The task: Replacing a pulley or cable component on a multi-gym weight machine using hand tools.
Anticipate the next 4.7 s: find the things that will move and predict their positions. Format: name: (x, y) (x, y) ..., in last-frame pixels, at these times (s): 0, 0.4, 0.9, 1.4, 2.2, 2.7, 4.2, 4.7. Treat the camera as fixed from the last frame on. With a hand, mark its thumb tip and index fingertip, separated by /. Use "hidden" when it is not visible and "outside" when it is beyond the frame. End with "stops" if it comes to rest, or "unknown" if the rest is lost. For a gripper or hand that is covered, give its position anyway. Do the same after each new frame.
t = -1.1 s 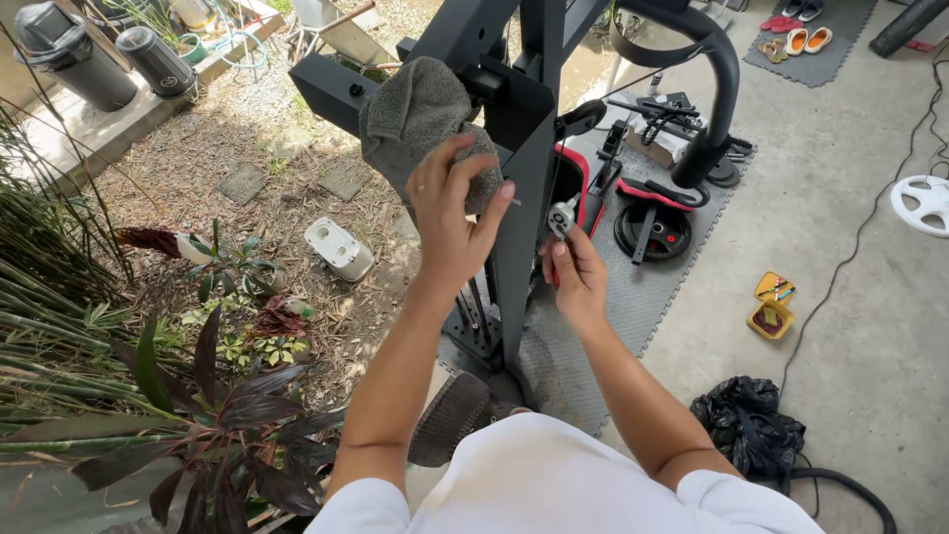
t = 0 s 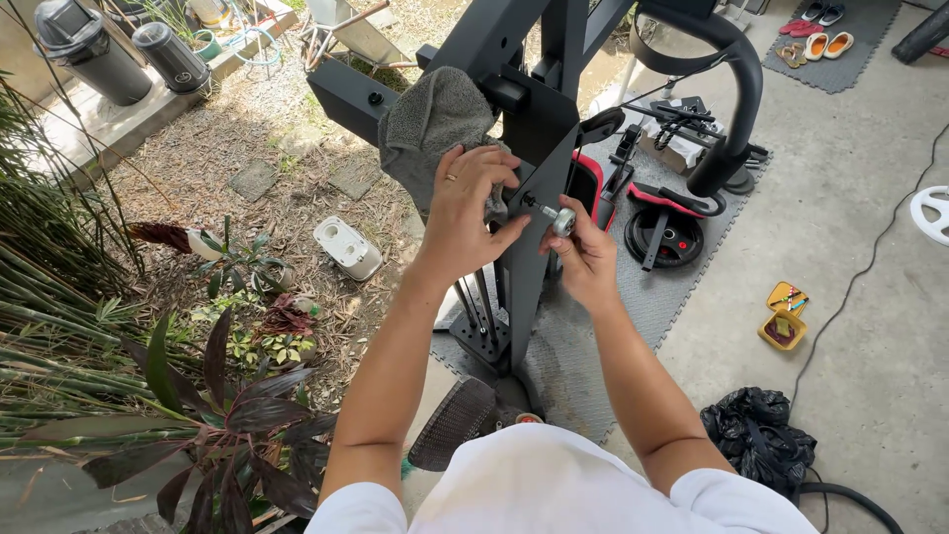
chrome ratchet wrench with dark handle: (560, 227) (549, 242) (544, 237) (551, 222) (548, 237) (552, 227) (572, 221) (573, 221)
left hand: (525, 216)/(508, 188) (520, 220)/(537, 171) (512, 220)/(530, 168) (508, 219)/(528, 168) (512, 225)/(534, 175) (510, 226)/(530, 177) (546, 234)/(545, 218) (545, 227)/(541, 212)
right hand: (560, 228)/(567, 192) (541, 246)/(539, 210) (536, 243)/(533, 203) (543, 234)/(535, 194) (535, 257)/(526, 243) (547, 236)/(541, 224) (582, 201)/(571, 191) (573, 220)/(566, 204)

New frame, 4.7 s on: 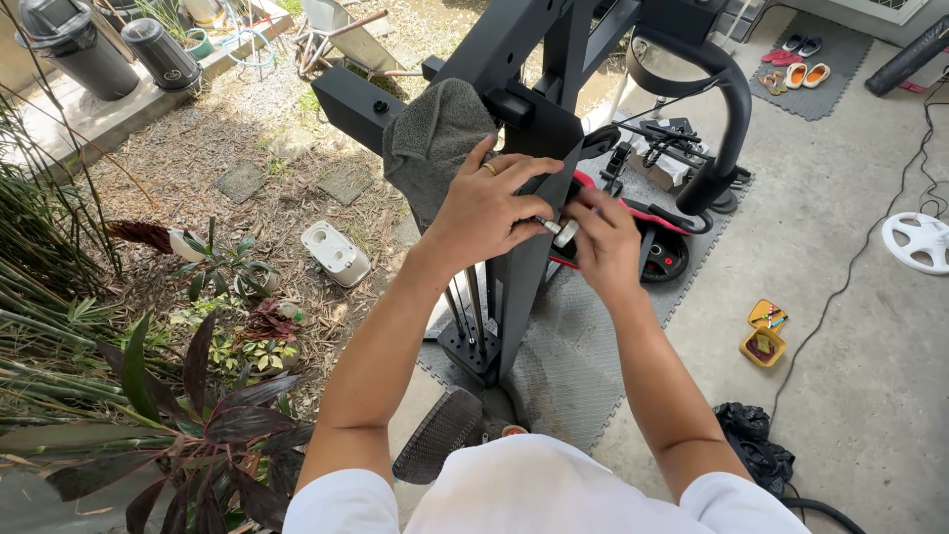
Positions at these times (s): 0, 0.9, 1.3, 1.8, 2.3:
chrome ratchet wrench with dark handle: (568, 230) (567, 223) (576, 210) (551, 242) (548, 249)
left hand: (541, 236)/(537, 221) (535, 226)/(531, 217) stops
right hand: (568, 229)/(561, 213) (574, 222)/(567, 199) (593, 198)/(584, 172) (531, 273)/(525, 260) (525, 281)/(523, 270)

